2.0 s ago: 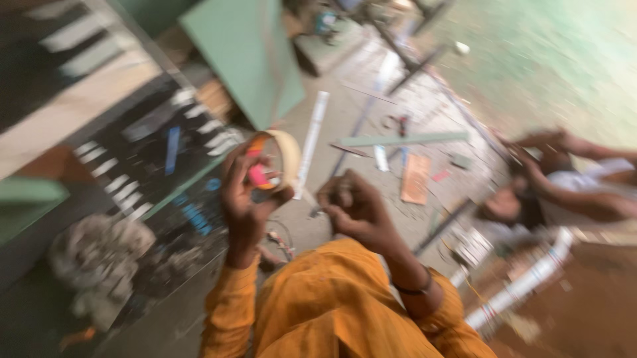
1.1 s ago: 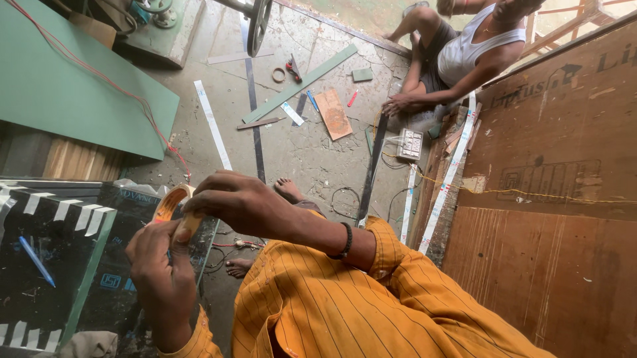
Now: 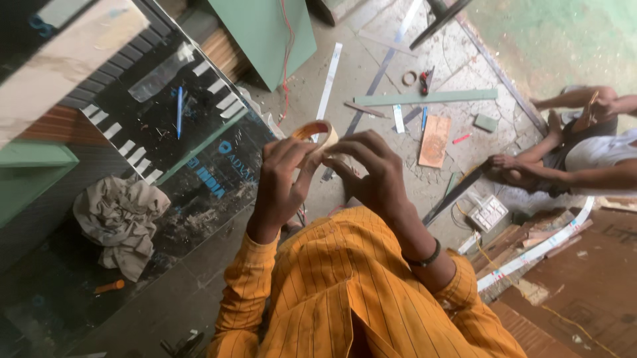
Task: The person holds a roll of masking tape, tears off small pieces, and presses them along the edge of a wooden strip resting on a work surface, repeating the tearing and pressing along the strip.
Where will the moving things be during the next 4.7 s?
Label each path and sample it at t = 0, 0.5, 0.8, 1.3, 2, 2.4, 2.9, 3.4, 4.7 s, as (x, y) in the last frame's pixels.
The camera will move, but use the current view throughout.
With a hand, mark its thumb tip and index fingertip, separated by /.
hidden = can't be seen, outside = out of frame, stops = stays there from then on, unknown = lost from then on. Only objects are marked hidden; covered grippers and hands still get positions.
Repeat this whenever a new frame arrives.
masking tape roll: (315, 139) (310, 140) (312, 140) (326, 138) (307, 142) (302, 137) (307, 134) (310, 129) (327, 152)
left hand: (320, 156)/(319, 148) (304, 156)/(312, 141) (318, 162)/(318, 149) (334, 169)/(330, 154) (331, 163)/(327, 150) (327, 157)/(323, 149) (330, 153)/(324, 145) (332, 149)/(330, 140) (308, 159)/(320, 153)
right hand: (330, 162)/(334, 149) (383, 142)/(374, 138) (360, 155)/(360, 139) (362, 156)/(362, 144) (328, 153)/(338, 148) (327, 149)/(337, 143) (330, 147)/(342, 141) (339, 146)/(346, 137) (370, 138)/(370, 116)

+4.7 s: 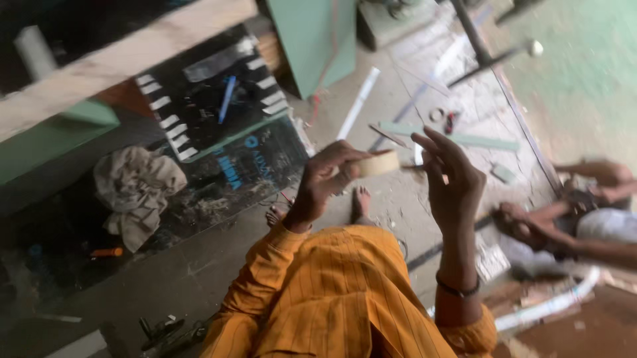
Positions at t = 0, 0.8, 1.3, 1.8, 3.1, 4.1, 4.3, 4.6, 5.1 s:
masking tape roll: (374, 164) (297, 204) (298, 216) (298, 220) (278, 163) (258, 152) (248, 160) (259, 152) (264, 137)
left hand: (355, 167)/(365, 164) (292, 162)/(302, 163) (292, 181)/(302, 176) (289, 179)/(298, 174) (283, 181)/(269, 155) (219, 160)/(217, 156) (218, 166)/(214, 152) (234, 149)/(230, 148) (240, 140)/(234, 136)
right hand: (416, 160)/(421, 139) (315, 200)/(308, 191) (311, 208)/(308, 201) (313, 206)/(313, 202) (322, 177)/(317, 172) (263, 181)/(259, 171) (255, 188)/(249, 179) (275, 172)/(271, 165) (275, 167)/(271, 156)

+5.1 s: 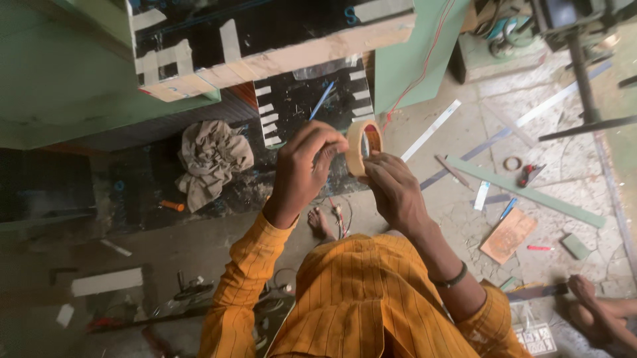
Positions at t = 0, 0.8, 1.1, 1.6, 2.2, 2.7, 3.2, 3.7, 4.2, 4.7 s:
masking tape roll: (364, 147) (356, 136) (367, 150) (377, 143) (374, 129) (366, 90) (352, 85) (355, 78) stops
torn piece of masking tape: hidden hidden hidden hidden (269, 81) (337, 97) (311, 61) (311, 44) (313, 47) (311, 41)
left hand: (344, 145)/(340, 140) (347, 150)/(336, 130) (348, 142)/(342, 142) (371, 138)/(352, 129) (278, 65)/(239, 61) (339, 94)/(324, 86) (314, 39)/(289, 42) (312, 17)/(287, 25) (313, 16)/(287, 17) outside
right hand: (362, 176)/(363, 166) (354, 166)/(354, 156) (354, 172)/(364, 174) (364, 165)/(371, 166) (372, 113)/(363, 132) (348, 104)/(350, 86) (316, 87)/(329, 79) (315, 65)/(330, 67) (316, 66)/(332, 71) (319, 62)/(333, 69)

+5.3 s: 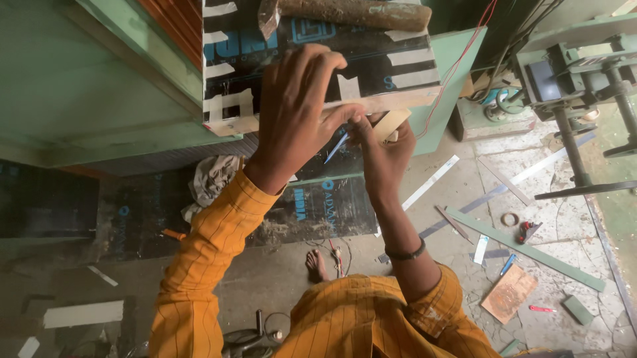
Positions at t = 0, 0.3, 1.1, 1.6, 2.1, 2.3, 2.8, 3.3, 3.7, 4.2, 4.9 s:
masking tape roll: (389, 124) (399, 128) (386, 166) (428, 174) (442, 174) (453, 177) (459, 191) (464, 194) (461, 199) (439, 192) (431, 201)
left hand: (361, 111)/(338, 66) (365, 119)/(343, 64) (357, 147)/(348, 128) (352, 120)/(346, 113) (352, 119)/(347, 110) (352, 115)/(346, 113) (341, 100)/(313, 93) (356, 101)/(348, 105) (447, 191)/(459, 174) (448, 195)/(454, 175) (444, 208)/(445, 187)
right hand: (359, 116)/(369, 121) (369, 118)/(380, 124) (359, 180)/(362, 167) (397, 181)/(401, 171) (409, 178)/(415, 168) (417, 180)/(425, 171) (422, 193)/(431, 183) (425, 196)/(433, 186) (426, 208)/(427, 199) (449, 219)/(467, 205) (450, 210)/(467, 210)

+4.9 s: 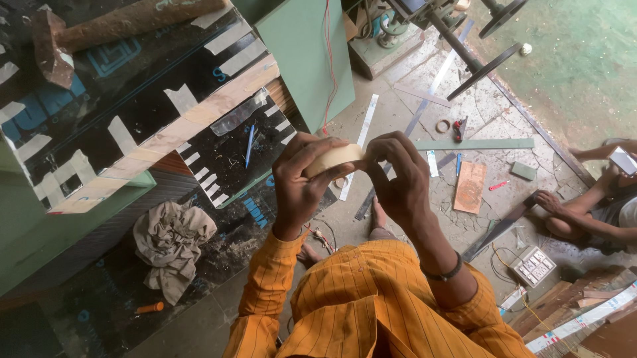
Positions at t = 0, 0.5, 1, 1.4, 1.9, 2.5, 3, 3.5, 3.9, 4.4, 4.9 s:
masking tape roll: (335, 162) (325, 163) (320, 163) (306, 170) (278, 172) (284, 179) (280, 192) (258, 182) (235, 183) (228, 183) (224, 173)
left hand: (348, 164)/(340, 144) (333, 158)/(324, 140) (328, 154)/(322, 139) (286, 152)/(292, 140) (252, 162)/(261, 154) (298, 191)/(294, 184) (283, 205)/(293, 202) (285, 199)/(273, 192) (262, 205)/(252, 196) (255, 202)/(246, 195) (225, 197)/(203, 198)
right hand: (357, 161)/(369, 153) (353, 162)/(360, 154) (348, 150)/(353, 147) (363, 178)/(359, 174) (311, 197)/(323, 147) (301, 161)/(299, 155) (403, 69)/(388, 69) (302, 187)/(297, 179) (284, 186)/(289, 175) (260, 206)/(245, 185) (248, 197)/(238, 189)

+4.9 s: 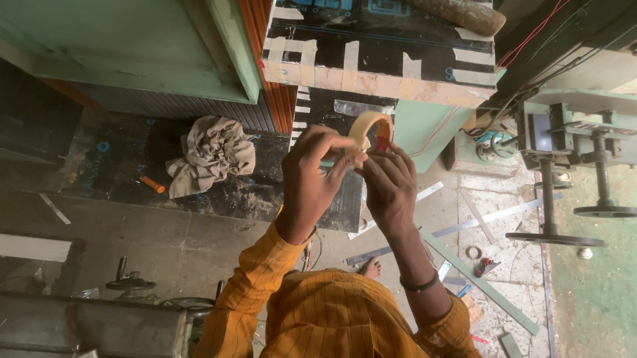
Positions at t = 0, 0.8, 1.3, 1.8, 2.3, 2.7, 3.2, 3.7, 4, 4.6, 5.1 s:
masking tape roll: (371, 137) (366, 151) (354, 136) (338, 152) (378, 135) (380, 122) (385, 122) (405, 147) (410, 150) (412, 149) (404, 157)
torn piece of masking tape: hidden hidden hidden (370, 51) (389, 102) (377, 89) (377, 81) (379, 78) (378, 78) (380, 77) (378, 73)
left hand: (364, 153)/(350, 140) (370, 134)/(358, 121) (353, 120)/(348, 118) (355, 32)/(344, 27) (390, 95)/(387, 88) (390, 76)/(382, 69) (389, 79)/(383, 61) (387, 93)/(390, 59) (395, 74)/(380, 54) (400, 68)/(382, 41) (388, 79)/(373, 59)
right hand: (358, 168)/(361, 157) (358, 165)/(351, 162) (349, 146)/(340, 155) (346, 143)/(331, 161) (395, 112)/(373, 118) (371, 104)/(362, 106) (377, 102)/(367, 104) (402, 131)/(390, 138) (406, 135)/(396, 139) (410, 135)/(398, 139) (400, 142)/(390, 146)

